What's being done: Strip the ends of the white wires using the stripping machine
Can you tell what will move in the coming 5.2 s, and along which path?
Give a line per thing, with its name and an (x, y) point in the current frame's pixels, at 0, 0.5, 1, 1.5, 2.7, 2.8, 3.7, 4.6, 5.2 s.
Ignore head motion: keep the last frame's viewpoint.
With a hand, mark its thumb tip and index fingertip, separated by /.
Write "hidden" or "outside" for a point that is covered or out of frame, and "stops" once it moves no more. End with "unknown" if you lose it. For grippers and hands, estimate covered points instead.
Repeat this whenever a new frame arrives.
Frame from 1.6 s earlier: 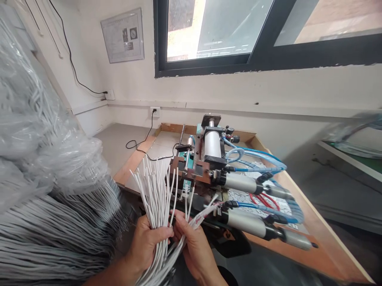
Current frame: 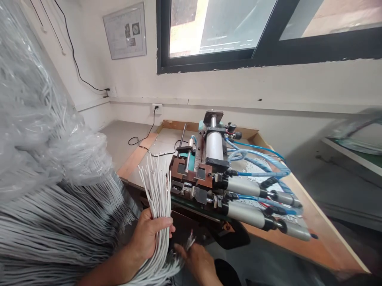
bundle of white wires: (161, 218) (161, 214) (161, 212) (162, 212) (164, 213) (164, 216) (162, 216) (159, 205) (154, 202)
left hand: (171, 220)/(170, 216) (174, 217)/(175, 217) (172, 213)/(170, 209) (173, 213)/(171, 209) (175, 218)/(174, 213) (175, 220)/(175, 216) (174, 217)/(173, 213) (171, 203)/(165, 197) (167, 199)/(164, 195)
right hand: (178, 241)/(184, 243) (182, 209)/(176, 208) (183, 215)/(179, 217) (183, 214)/(179, 217) (183, 199)/(178, 203) (183, 202)/(178, 207) (178, 204)/(172, 206) (183, 196)/(183, 201) (175, 231)/(169, 243)

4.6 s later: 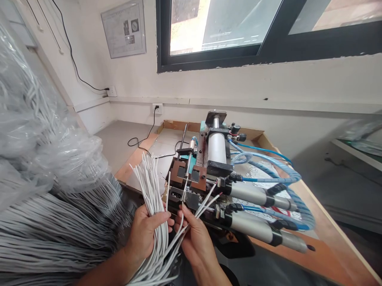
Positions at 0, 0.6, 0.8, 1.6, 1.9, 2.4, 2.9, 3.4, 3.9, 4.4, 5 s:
bundle of white wires: (157, 214) (152, 211) (148, 213) (157, 218) (158, 213) (162, 223) (158, 222) (156, 220) (153, 215) (152, 215) (154, 213)
left hand: (169, 213)/(164, 205) (165, 208)/(162, 204) (161, 210)/(157, 204) (170, 219)/(168, 216) (170, 211)/(168, 207) (174, 223)/(175, 215) (170, 221)/(167, 218) (166, 218)/(163, 212) (166, 212)/(164, 209) (164, 215)/(161, 211) (165, 211)/(163, 207)
right hand: (183, 205)/(182, 209) (174, 244)/(167, 257) (175, 250)/(170, 266) (180, 212)/(176, 222) (185, 204)/(183, 212) (182, 202)/(174, 208) (179, 215)/(172, 220) (179, 212)/(174, 219) (171, 254)/(164, 269) (173, 265)/outside (182, 237)/(185, 232)

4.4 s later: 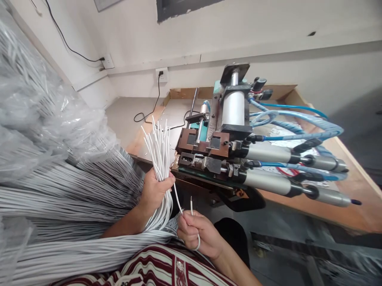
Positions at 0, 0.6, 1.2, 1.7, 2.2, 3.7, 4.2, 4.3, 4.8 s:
bundle of white wires: (163, 178) (165, 176) (166, 173) (171, 172) (175, 182) (169, 177) (174, 183) (172, 183) (169, 183)
left hand: (175, 178)/(171, 174) (176, 174)/(173, 171) (178, 171)/(175, 167) (180, 172)/(178, 167) (188, 184)/(186, 177) (181, 177)/(179, 172) (187, 184)/(186, 179) (183, 182)/(183, 179) (181, 182)/(178, 179)
right hand: (185, 214)/(188, 229) (193, 196)/(196, 192) (191, 177)/(186, 184) (195, 171)/(193, 179) (188, 172)/(184, 172) (194, 168)/(192, 170) (189, 171)/(186, 176) (190, 175)/(188, 180) (187, 174)/(183, 178)

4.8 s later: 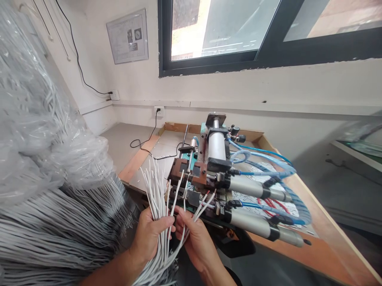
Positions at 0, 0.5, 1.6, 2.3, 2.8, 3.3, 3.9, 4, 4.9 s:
bundle of white wires: (161, 218) (160, 214) (163, 217) (162, 211) (162, 207) (162, 215) (165, 218) (165, 221) (164, 223)
left hand: (173, 218)/(170, 214) (172, 213)/(169, 210) (173, 217)/(173, 215) (172, 209)/(170, 206) (174, 206)/(170, 202) (175, 216)/(173, 212) (178, 221)/(176, 219) (178, 223)/(177, 220) (177, 226)/(176, 223)
right hand: (179, 209)/(175, 214) (185, 208)/(185, 214) (184, 209)/(181, 215) (185, 206)/(185, 211) (186, 200)/(187, 206) (186, 209)/(182, 209) (180, 204)/(174, 207) (180, 207)/(176, 211) (182, 213)/(178, 220)

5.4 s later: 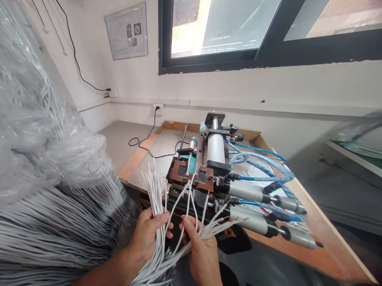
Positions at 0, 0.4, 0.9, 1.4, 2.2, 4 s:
bundle of white wires: (159, 216) (158, 213) (160, 215) (160, 210) (163, 209) (158, 173)
red-handled scissors: (272, 203) (272, 203) (272, 203) hidden hidden (233, 163)
left hand: (170, 214)/(167, 214) (169, 211)/(166, 211) (170, 212)/(169, 212) (170, 207)/(168, 207) (173, 208)/(171, 209) (171, 169)/(171, 170)
right hand: (186, 222)/(183, 224) (187, 220)/(186, 230) (181, 211)/(176, 209) (186, 209)/(186, 215) (183, 220)/(179, 224) (215, 173)/(216, 165)

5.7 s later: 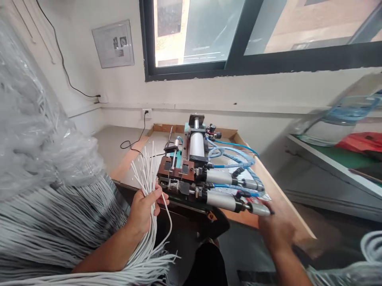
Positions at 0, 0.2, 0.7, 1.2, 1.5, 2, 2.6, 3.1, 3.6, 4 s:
bundle of white wires: (150, 195) (151, 193) (142, 186) (144, 186) (144, 187) (146, 195) (146, 209) (141, 196) (145, 190) (148, 190)
red-handled scissors: (268, 208) (244, 198) stops
left hand: (161, 188)/(159, 188) (162, 186)/(160, 186) (151, 177)/(151, 178) (153, 179)/(154, 179) (153, 181)/(153, 181) (152, 183)/(154, 185) (152, 207)/(150, 203) (144, 191)/(143, 190) (149, 186)/(149, 186) (154, 187)/(154, 186)
right hand: (248, 207)/(245, 210) (199, 225)/(194, 215) (171, 199)/(167, 199) (171, 194)/(167, 197) (167, 200)/(164, 206) (141, 234)/(136, 237) (151, 224)/(150, 237) (173, 203)/(170, 209) (173, 193)/(169, 198) (172, 189)/(168, 195)

